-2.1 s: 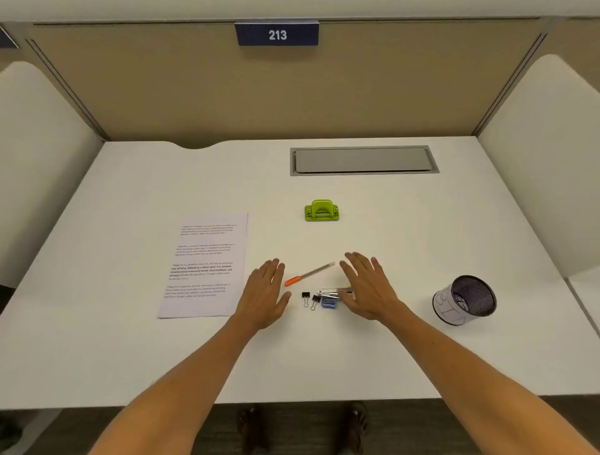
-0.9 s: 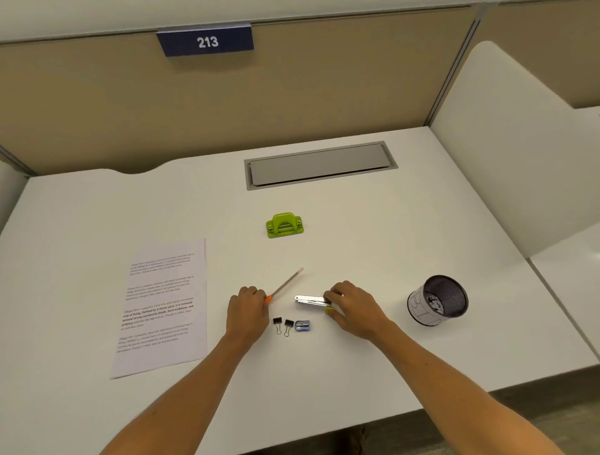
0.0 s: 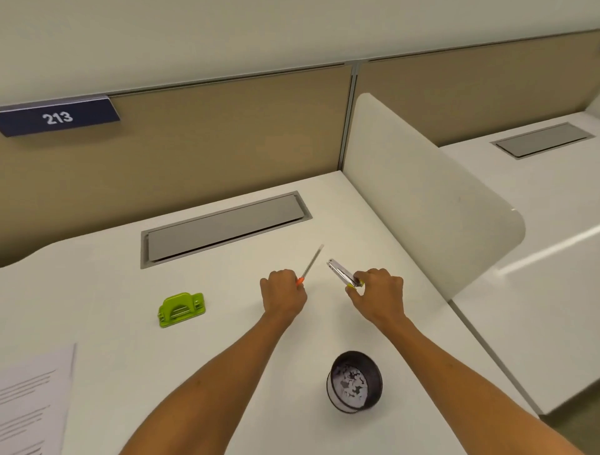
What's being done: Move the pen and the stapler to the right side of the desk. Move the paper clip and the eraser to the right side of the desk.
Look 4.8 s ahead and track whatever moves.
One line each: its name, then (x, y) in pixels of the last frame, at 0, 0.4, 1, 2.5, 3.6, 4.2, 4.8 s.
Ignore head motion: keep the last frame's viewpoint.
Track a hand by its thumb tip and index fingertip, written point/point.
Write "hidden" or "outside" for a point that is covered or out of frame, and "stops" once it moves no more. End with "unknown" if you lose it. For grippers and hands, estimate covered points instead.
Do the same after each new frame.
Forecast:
orange pen: (309, 266) (317, 268) (329, 269) stops
black binder clips: outside outside outside outside outside (180, 444) (211, 376)
small blue sharpener (eraser): hidden hidden hidden (189, 452) (205, 427) (226, 402) (252, 348)
left hand: (297, 281)/(295, 288) (318, 286)/(314, 289) (324, 278)/(313, 279) outside/(165, 432) outside outside/(171, 449) (215, 382)/(206, 359)
right hand: (350, 286)/(357, 286) (350, 290)/(356, 291) (344, 279)/(363, 268) outside/(187, 447) (201, 438)/(204, 421) (226, 409)/(224, 396) (251, 354)/(250, 343)

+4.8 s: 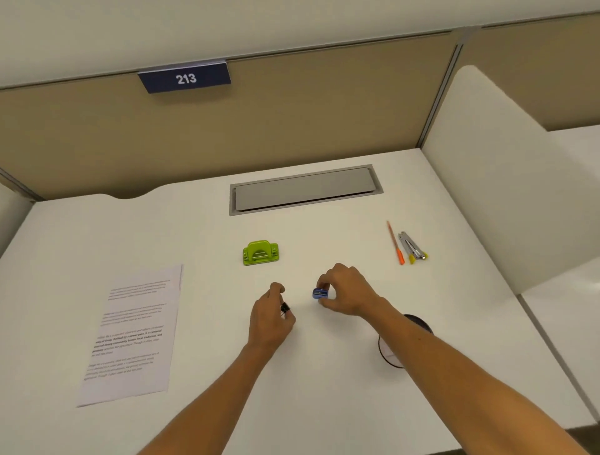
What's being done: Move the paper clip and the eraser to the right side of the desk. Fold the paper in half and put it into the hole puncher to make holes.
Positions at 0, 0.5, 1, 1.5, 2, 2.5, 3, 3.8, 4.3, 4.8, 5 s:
black binder clips: (285, 308) (383, 246) (422, 225) (417, 231) stops
small blue sharpener (eraser): (321, 294) (425, 263) (426, 271) stops
printed white paper: (134, 334) (134, 334) (134, 334) (134, 334) (134, 334) (134, 334) (134, 334) (134, 334) (144, 332) (148, 326) (158, 318)
left hand: (289, 313)/(283, 294) (386, 248)/(386, 227) (422, 226)/(427, 207) (420, 230)/(413, 206) (376, 244)/(361, 212) (258, 275)/(240, 257) (143, 330)/(140, 309) (137, 344)/(142, 319) (141, 348)/(142, 321) (117, 335)/(105, 322) (106, 331)/(99, 324)
right hand: (321, 297)/(319, 289) (423, 264)/(426, 261) (425, 272)/(429, 273) (424, 269)/(436, 262) (385, 252)/(399, 233) (295, 270)/(303, 245) (208, 302)/(220, 279) (152, 315)/(172, 305) (161, 316)/(160, 320) (163, 319)/(164, 323) (173, 316)/(176, 318)

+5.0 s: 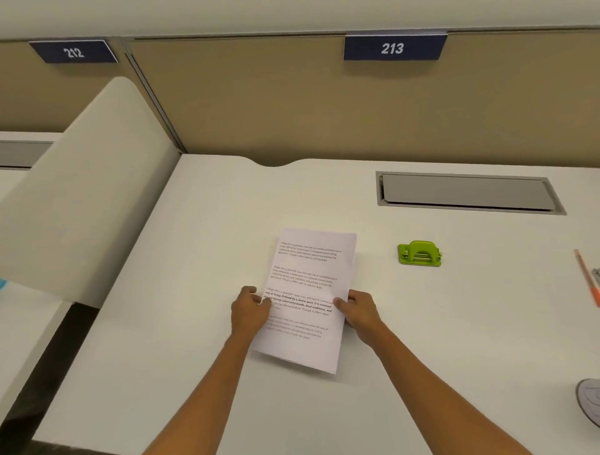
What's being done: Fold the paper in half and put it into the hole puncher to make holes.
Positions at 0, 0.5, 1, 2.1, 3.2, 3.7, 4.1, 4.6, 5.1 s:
printed white paper: (306, 297) (356, 303) (410, 321) (422, 300) (421, 297) (423, 296) (422, 297) (422, 296) (410, 312)
left hand: (267, 300)/(256, 291) (315, 298)/(331, 279) (380, 287)/(393, 281) (434, 225)/(427, 213) (447, 227)/(434, 209) (456, 231)/(439, 209) (450, 233)/(433, 210) (464, 233)/(444, 225) (465, 226)/(445, 218)
right hand: (335, 302)/(334, 305) (390, 307)/(383, 303) (436, 353)/(433, 349) (432, 325)/(432, 321) (427, 320)/(429, 316) (430, 318)/(430, 313) (427, 319)/(429, 314) (426, 320)/(426, 316) (417, 337)/(420, 332)

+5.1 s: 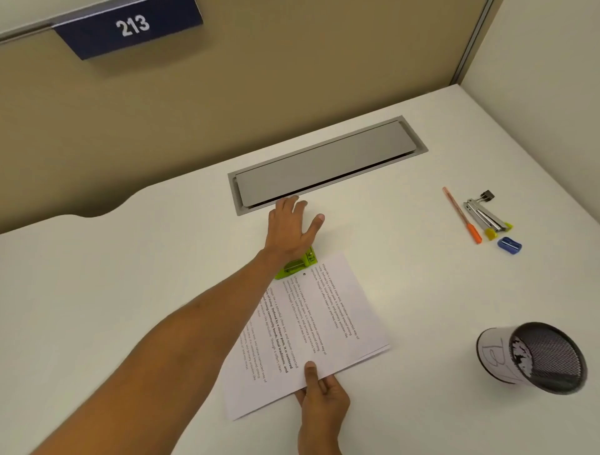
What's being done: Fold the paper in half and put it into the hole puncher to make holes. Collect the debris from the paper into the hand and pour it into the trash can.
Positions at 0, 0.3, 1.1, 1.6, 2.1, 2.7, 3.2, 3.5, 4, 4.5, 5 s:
printed white paper: (298, 334) (292, 358) (244, 395) (229, 408) (238, 393) (243, 392) (231, 350) (237, 350) (239, 350) (252, 396) (261, 397)
left hand: (319, 215)/(305, 207) (255, 262)/(257, 259) (181, 406)/(189, 388) (164, 441)/(170, 424) outside/(208, 444) outside/(189, 431) (157, 409)/(154, 388) (149, 410)/(141, 405) (144, 426)/(129, 426) outside outside
right hand: (307, 367)/(309, 360) (311, 391)/(309, 389) (276, 402)/(273, 396) (262, 398)/(258, 392) (270, 398)/(266, 393) (278, 312)/(277, 311) (301, 307)/(297, 298) (321, 322)/(321, 313) (333, 335)/(332, 325) (351, 375)/(346, 369) (350, 379)/(343, 373)

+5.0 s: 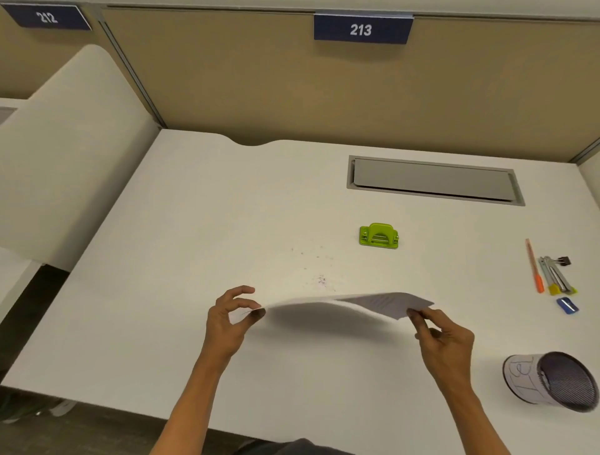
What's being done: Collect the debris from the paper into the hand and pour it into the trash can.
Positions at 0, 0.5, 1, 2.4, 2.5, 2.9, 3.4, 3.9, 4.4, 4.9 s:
printed white paper: (345, 300) (313, 290) (258, 292) (226, 278) stops
left hand: (265, 311)/(262, 309) (247, 314)/(243, 306) (214, 344)/(208, 342) (194, 322)/(183, 338) (200, 310)/(188, 321) (248, 277)/(237, 275) (310, 255)/(298, 231) (319, 264)/(312, 239) (321, 252)/(310, 231) (339, 301)/(319, 268)
right hand: (413, 317)/(411, 310) (389, 265)/(384, 261) (283, 225)/(278, 224) (248, 215)/(245, 211) (267, 214)/(262, 211) (334, 222)/(326, 213) (323, 248)/(324, 228) (328, 257)/(327, 232) (320, 254)/(314, 233) (339, 300)/(334, 272)

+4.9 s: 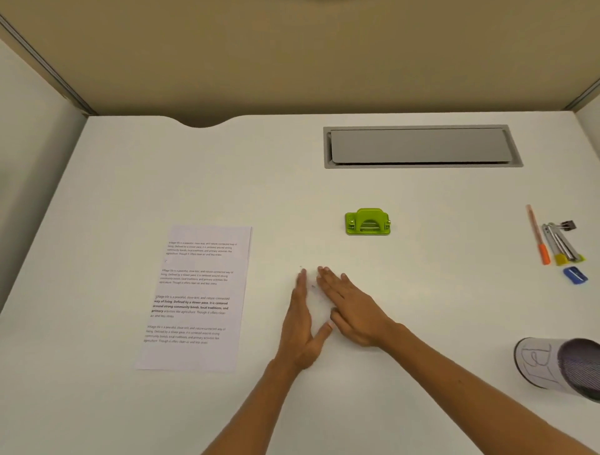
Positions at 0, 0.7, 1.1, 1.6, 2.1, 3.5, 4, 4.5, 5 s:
small paper punch scraps: (314, 286) (322, 284) (326, 283) (333, 284) (340, 285) (314, 315) (299, 317) (263, 322) (264, 323)
left hand: (331, 313)/(303, 274) (234, 261)/(274, 256) (207, 265)/(251, 254) (226, 266)/(271, 259) (228, 261)/(275, 257) (275, 272)/(342, 273) (260, 270)/(334, 274) (224, 285)/(291, 276) (224, 287)/(292, 276)
right hand: (331, 307)/(321, 274) (302, 332)/(310, 287) (266, 319)/(280, 277) (297, 300)/(329, 266) (299, 326)/(315, 283) (325, 305)/(309, 302) (325, 297)/(314, 287) (376, 314)/(363, 297) (347, 323)/(336, 306)

